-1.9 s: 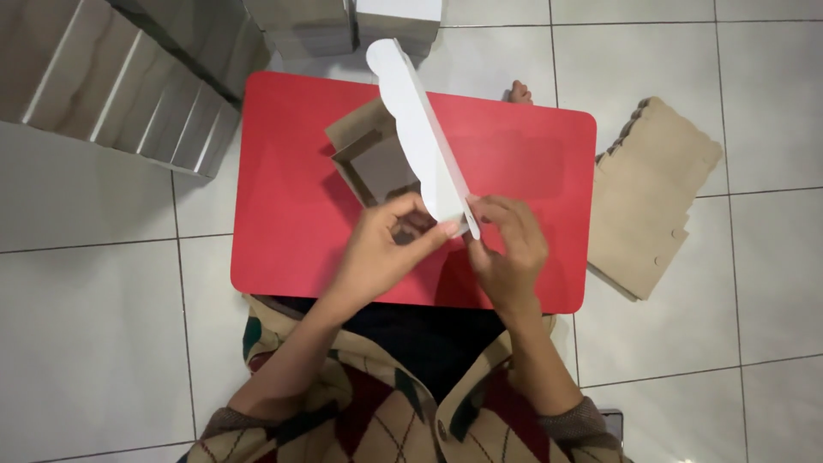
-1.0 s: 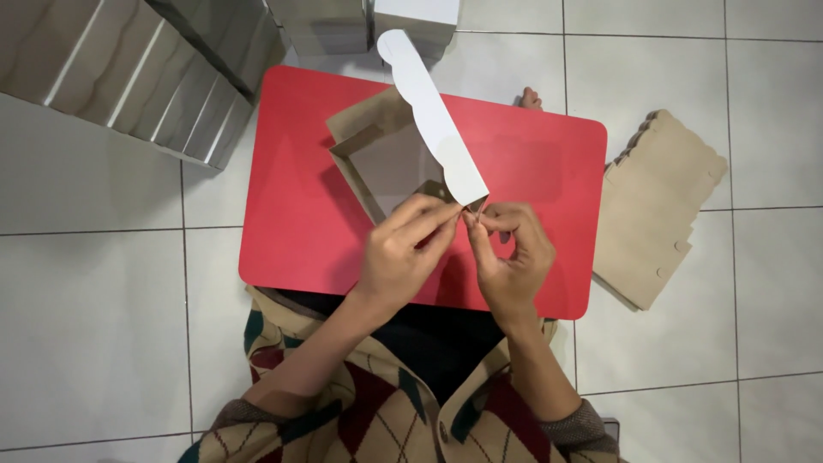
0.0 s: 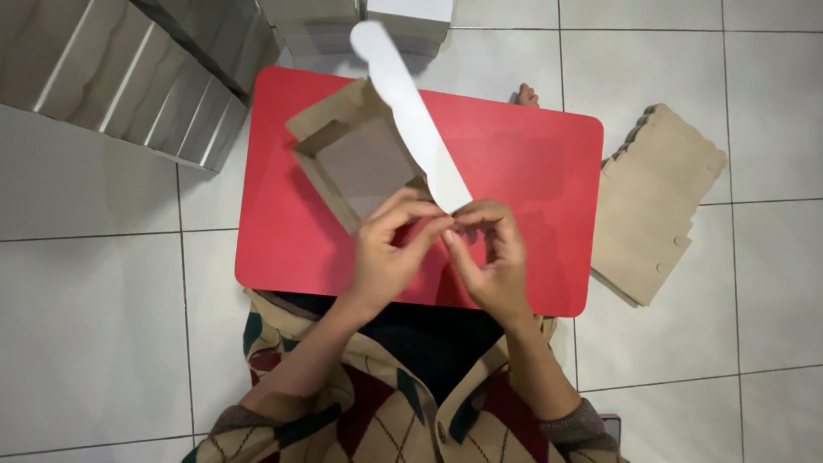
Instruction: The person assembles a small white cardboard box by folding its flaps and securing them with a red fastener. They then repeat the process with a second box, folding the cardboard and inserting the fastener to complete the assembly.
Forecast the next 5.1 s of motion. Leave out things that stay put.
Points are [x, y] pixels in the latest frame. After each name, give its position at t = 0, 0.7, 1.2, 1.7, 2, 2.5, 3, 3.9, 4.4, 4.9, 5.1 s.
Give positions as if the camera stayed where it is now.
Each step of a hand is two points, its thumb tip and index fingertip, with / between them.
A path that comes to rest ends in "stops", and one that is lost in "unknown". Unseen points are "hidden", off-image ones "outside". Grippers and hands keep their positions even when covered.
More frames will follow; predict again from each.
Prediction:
white cardboard box with scalloped lid: [382, 141] [470, 169] [484, 171] [482, 171] [479, 172] [480, 182] [460, 211] [451, 180] [437, 166] [407, 176] [407, 177]
left hand: [449, 221]/[447, 213] [381, 265]/[398, 247] [467, 241]/[449, 237] [447, 227]/[464, 227] [454, 232]/[478, 227] [450, 240]/[458, 243] [469, 209]/[474, 195] [482, 257]/[484, 207] [446, 228]/[445, 224] [452, 218]/[448, 209] [471, 252]/[444, 224]
right hand: [445, 230]/[462, 220] [542, 191]/[544, 190] [479, 257]/[485, 257] [494, 240]/[504, 250] [495, 216]/[488, 231] [476, 250]/[484, 215] [416, 333]/[399, 319] [524, 178]/[549, 122] [527, 171]/[537, 125] [442, 218]/[494, 148] [439, 224]/[495, 152]

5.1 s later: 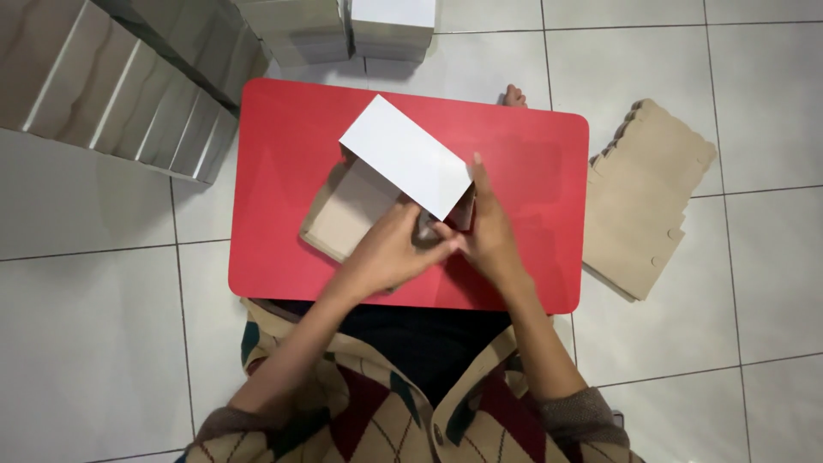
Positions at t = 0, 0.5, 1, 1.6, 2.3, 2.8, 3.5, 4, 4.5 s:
white cardboard box with scalloped lid: [392, 180] [377, 152] [394, 153] [398, 158] [395, 157] [393, 151] [388, 146] [399, 142] [400, 144]
left hand: [457, 251]/[431, 225] [432, 192]/[426, 188] [443, 203]/[442, 190] [444, 237]/[438, 200] [429, 219]/[426, 209] [431, 214]/[427, 202] [422, 215]/[420, 208] [437, 204]/[429, 192] [438, 209]/[431, 194]
right hand: [427, 226]/[478, 153] [452, 204]/[457, 204] [444, 204]/[445, 207] [426, 214]/[485, 184] [445, 219]/[450, 218] [445, 216]/[448, 216] [423, 222]/[431, 219] [437, 210]/[440, 211] [436, 207]/[437, 207]

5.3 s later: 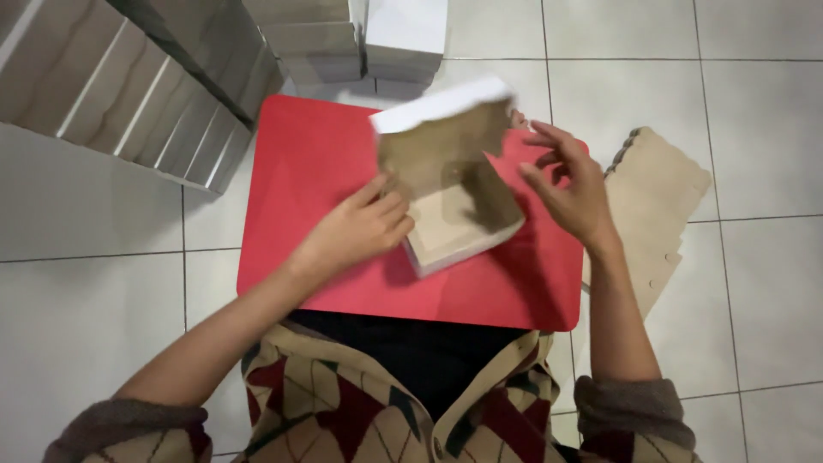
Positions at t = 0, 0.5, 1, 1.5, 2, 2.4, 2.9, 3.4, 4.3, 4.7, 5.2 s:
white cardboard box with scalloped lid: [447, 180] [441, 186] [434, 197] [434, 199] [435, 198] [436, 198] [434, 200] [428, 201] [440, 175] [453, 159] [480, 144]
left hand: [397, 217]/[400, 218] [390, 187]/[373, 116] [398, 181]/[403, 158] [381, 258]/[389, 195] [377, 256]/[385, 195] [379, 257]/[387, 199] [373, 261]/[384, 206] [366, 242]/[412, 194] [401, 195]/[377, 158] [454, 246]/[431, 149] [488, 232]/[505, 165]
right hand: [521, 167]/[536, 122] [516, 183]/[519, 178] [506, 190]/[497, 194] [474, 247]/[478, 190] [477, 248]/[478, 189] [473, 244]/[479, 189] [479, 243]/[482, 189] [475, 241]/[481, 191] [494, 188]/[491, 160] [504, 240]/[519, 190] [487, 231]/[489, 224]

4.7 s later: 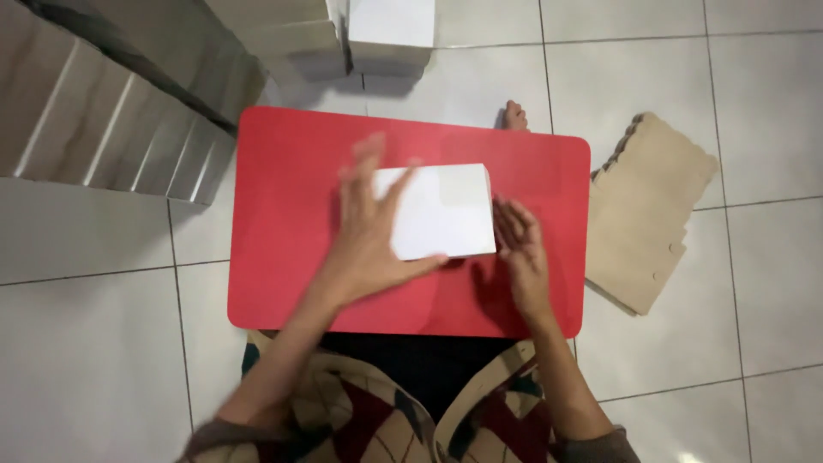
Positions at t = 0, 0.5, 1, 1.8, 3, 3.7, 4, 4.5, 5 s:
white cardboard box with scalloped lid: [431, 212] [468, 178] [457, 144] [417, 136] outside outside stops
brown and white cardboard box blank: [646, 211] [646, 211] [646, 211] [646, 211] [646, 211] [646, 211] [646, 211] [646, 211] [475, 33]
left hand: [445, 269]/[416, 167] [481, 252]/[497, 179] [451, 209]/[452, 161] [385, 242]/[373, 212] [399, 46]/[333, 11] [468, 87]/[423, 8] [469, 107]/[478, 71] [471, 98]/[476, 83] [441, 108]/[457, 63]
right hand: [498, 255]/[513, 202] [482, 243]/[483, 237] [515, 211]/[531, 173] [491, 198]/[484, 195] outside [494, 130]/[489, 77] [490, 131]/[476, 89] [495, 117]/[476, 70] [505, 118]/[482, 60]

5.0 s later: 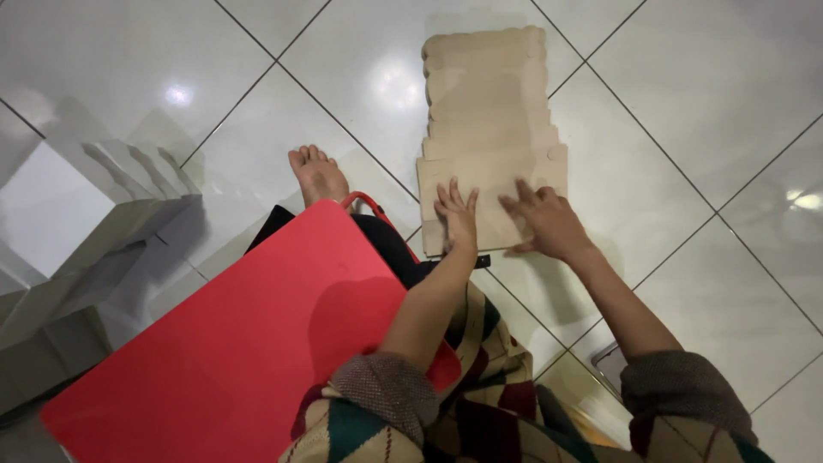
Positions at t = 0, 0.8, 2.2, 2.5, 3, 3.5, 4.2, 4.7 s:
brown and white cardboard box blank: [490, 141] [489, 200] [433, 314] [433, 317] [434, 318] [438, 340] stops
left hand: [457, 226]/[475, 189] [476, 278]/[480, 272] outside outside outside outside [420, 458]/[426, 414] [409, 431]/[419, 395]
right hand: [518, 251]/[500, 199] [566, 294]/[557, 281] outside/[459, 456] outside/[527, 457] outside outside [458, 442]/[462, 404] [477, 432]/[470, 406]

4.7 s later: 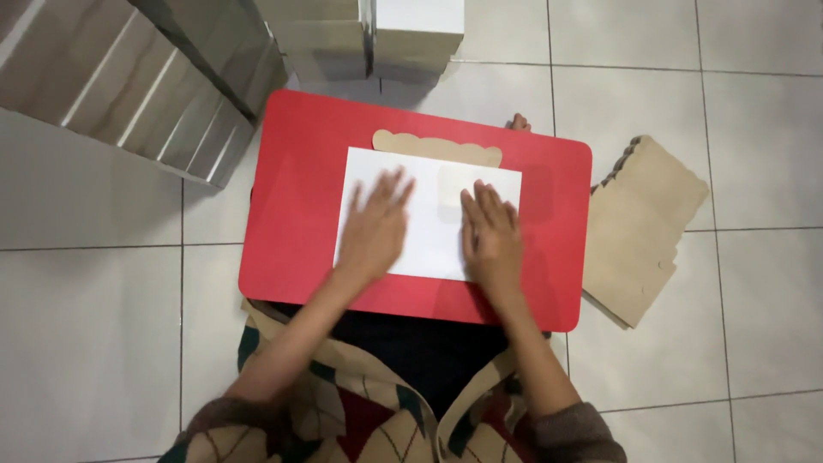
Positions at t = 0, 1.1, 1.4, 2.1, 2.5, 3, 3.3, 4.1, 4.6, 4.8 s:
brown and white cardboard box blank: [430, 210] [429, 217] [430, 216] [436, 228] [470, 144] [413, 194] [408, 194] [414, 190] [429, 181] [428, 185]
left hand: [404, 216]/[413, 182] [395, 187]/[390, 150] [414, 197]/[420, 162] [382, 229]/[360, 193] [487, 206]/[459, 151] [413, 263]/[391, 281] [402, 272]/[385, 290] [386, 244]/[385, 221] [388, 238]/[395, 215] [373, 225]/[392, 223]
right hand: [469, 221]/[462, 193] [474, 194]/[492, 162] [476, 196]/[480, 167] [517, 198]/[563, 169] [536, 194]/[572, 197] [517, 261]/[511, 239] [476, 250]/[464, 259] [440, 265]/[438, 273] [442, 249]/[453, 270] [453, 255]/[465, 276]

